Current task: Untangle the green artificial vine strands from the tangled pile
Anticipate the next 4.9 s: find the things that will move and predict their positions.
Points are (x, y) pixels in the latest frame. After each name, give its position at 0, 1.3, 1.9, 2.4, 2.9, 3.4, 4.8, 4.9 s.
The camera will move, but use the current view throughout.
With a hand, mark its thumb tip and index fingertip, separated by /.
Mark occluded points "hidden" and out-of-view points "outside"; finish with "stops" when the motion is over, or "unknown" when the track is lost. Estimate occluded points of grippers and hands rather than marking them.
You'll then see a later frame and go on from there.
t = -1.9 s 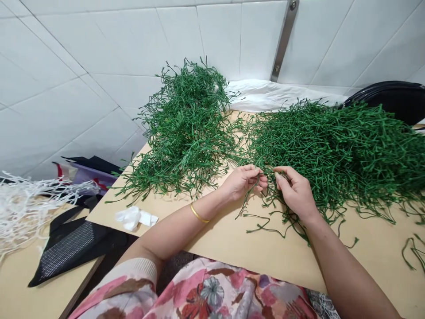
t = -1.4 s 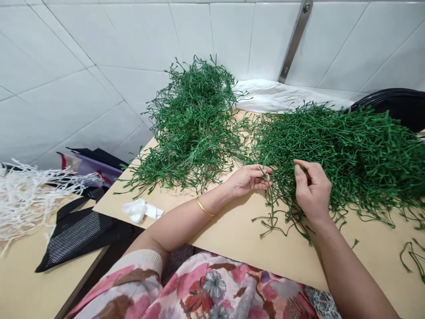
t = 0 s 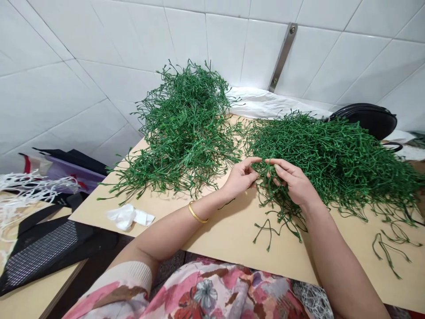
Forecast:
small bunch of green vine strands: (256, 173) (260, 176) (251, 178) (242, 189) (246, 197) (247, 194) (243, 191) (240, 191)
left hand: (260, 177)/(264, 163) (256, 176)/(262, 172) (259, 175)/(254, 173) (253, 165)/(249, 163) (263, 176)/(255, 175) (257, 176)/(255, 170) stops
right hand: (274, 167)/(267, 163) (270, 181)/(269, 179) (271, 178)/(270, 174) (257, 230)/(252, 212) (274, 189)/(271, 180) (286, 188)/(283, 182) (264, 176)/(259, 178) (264, 176)/(259, 179)

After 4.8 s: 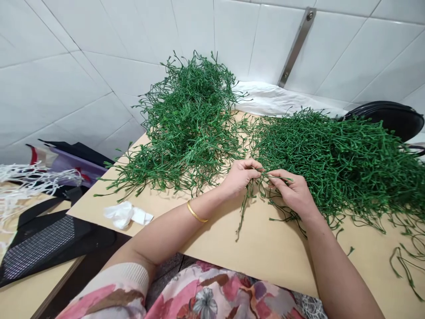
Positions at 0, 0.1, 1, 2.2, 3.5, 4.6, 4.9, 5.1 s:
small bunch of green vine strands: (247, 193) (244, 193) (263, 198) (255, 215) (245, 210) (244, 200) (245, 203) (245, 205)
left hand: (262, 175)/(263, 172) (263, 175)/(264, 172) (266, 179)/(261, 179) (287, 205)/(277, 202) (274, 197)/(271, 196) (272, 183)/(268, 187) stops
right hand: (272, 178)/(266, 180) (272, 178)/(266, 180) (271, 177)/(264, 176) (291, 198)/(287, 203) (273, 193)/(277, 197) (300, 178)/(295, 182) (324, 179)/(315, 179) (290, 196)/(285, 190)

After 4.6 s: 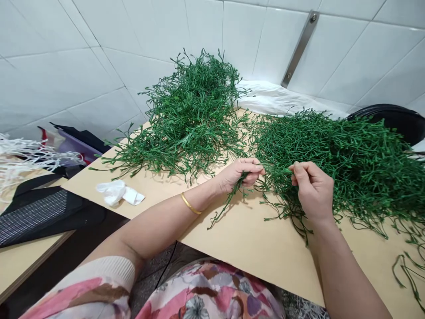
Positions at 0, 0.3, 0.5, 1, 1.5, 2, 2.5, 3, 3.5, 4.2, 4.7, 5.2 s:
small bunch of green vine strands: (236, 187) (237, 191) (237, 193) (239, 192) (237, 194) (239, 191) (256, 175) (263, 182) (245, 193) (246, 195) (238, 193) (238, 200)
left hand: (265, 170)/(261, 174) (264, 167)/(262, 173) (265, 169)/(261, 175) (269, 172)/(263, 179) (268, 179)/(264, 184) (259, 160)/(260, 166) (261, 164)/(264, 163) (265, 169)/(260, 167) (266, 178)/(266, 172) (267, 182)/(260, 181) (268, 185)/(261, 186) (272, 200)/(263, 201)
right hand: (295, 167)/(289, 173) (319, 168)/(310, 168) (282, 183)/(277, 175) (270, 175)/(263, 176) (273, 177)/(271, 190) (320, 172)/(313, 179) (274, 179)/(270, 175) (278, 174)/(272, 177) (274, 179)/(268, 178) (269, 184)/(265, 186) (268, 182)/(264, 185) (274, 190)/(273, 200)

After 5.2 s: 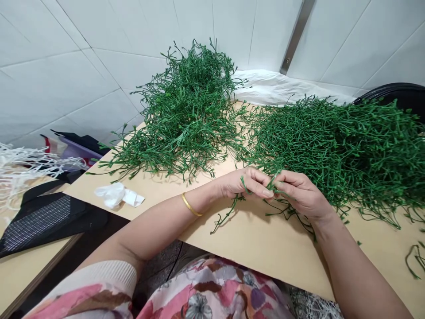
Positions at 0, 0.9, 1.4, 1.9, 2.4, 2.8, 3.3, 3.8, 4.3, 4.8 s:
small bunch of green vine strands: (238, 197) (236, 193) (241, 190) (241, 181) (233, 152) (234, 160) (250, 186) (258, 190) (265, 194) (264, 198)
left hand: (273, 195)/(264, 197) (264, 179)/(264, 179) (265, 191)/(258, 190) (258, 156)/(248, 158) (237, 125)/(240, 131) (241, 132)/(233, 134) (258, 160)/(251, 156) (262, 167)/(258, 164) (262, 172)/(256, 169) (264, 177)/(257, 174)
right hand: (276, 184)/(274, 195) (273, 178)/(266, 182) (270, 185)/(280, 198) (305, 160)/(303, 153) (240, 215)/(231, 197) (262, 162)/(262, 153) (279, 170)/(272, 165) (264, 171)/(263, 169) (262, 178)/(260, 178) (264, 178)/(263, 176)

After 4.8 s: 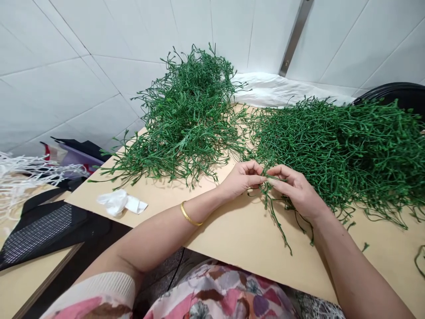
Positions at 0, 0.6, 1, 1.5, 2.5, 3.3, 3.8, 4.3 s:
small bunch of green vine strands: (270, 202) (259, 209) (242, 205) (266, 188) (266, 194) (264, 192) (264, 198) (244, 196)
left hand: (268, 180)/(261, 178) (264, 190)/(263, 194) (263, 184)/(266, 181) (262, 171)/(261, 169) (263, 172)/(264, 171) (265, 177)/(259, 176) (269, 184)/(261, 184) (268, 182)/(261, 181)
right hand: (269, 181)/(267, 179) (266, 185)/(276, 198) (322, 169)/(322, 192) (306, 167)/(301, 153) (274, 181)/(267, 171) (281, 171)/(271, 167) (269, 178)/(263, 181) (270, 180)/(263, 182)

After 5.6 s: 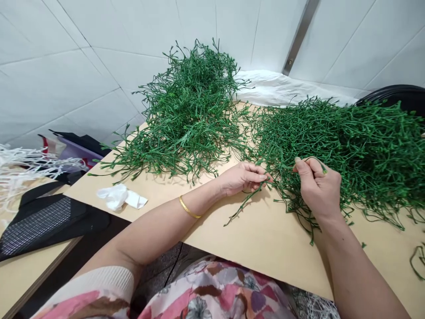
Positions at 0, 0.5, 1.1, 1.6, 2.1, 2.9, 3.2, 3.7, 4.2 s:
small bunch of green vine strands: (249, 196) (244, 195) (243, 193) (248, 200) (248, 204) (260, 187) (263, 183) (269, 180) (270, 183)
left hand: (270, 180)/(267, 182) (266, 172)/(267, 173) (265, 164)/(255, 172) (266, 162)/(268, 168) (268, 166)/(267, 174) (262, 152)/(265, 153) (264, 151)/(273, 153) (265, 154)/(275, 155) (263, 152)/(268, 156)
right hand: (296, 164)/(296, 178) (269, 181)/(267, 188) (268, 178)/(268, 186) (273, 173)/(278, 186) (307, 158)/(313, 177) (260, 173)/(262, 169) (257, 176)/(261, 169) (269, 171)/(270, 176) (288, 161)/(285, 174)

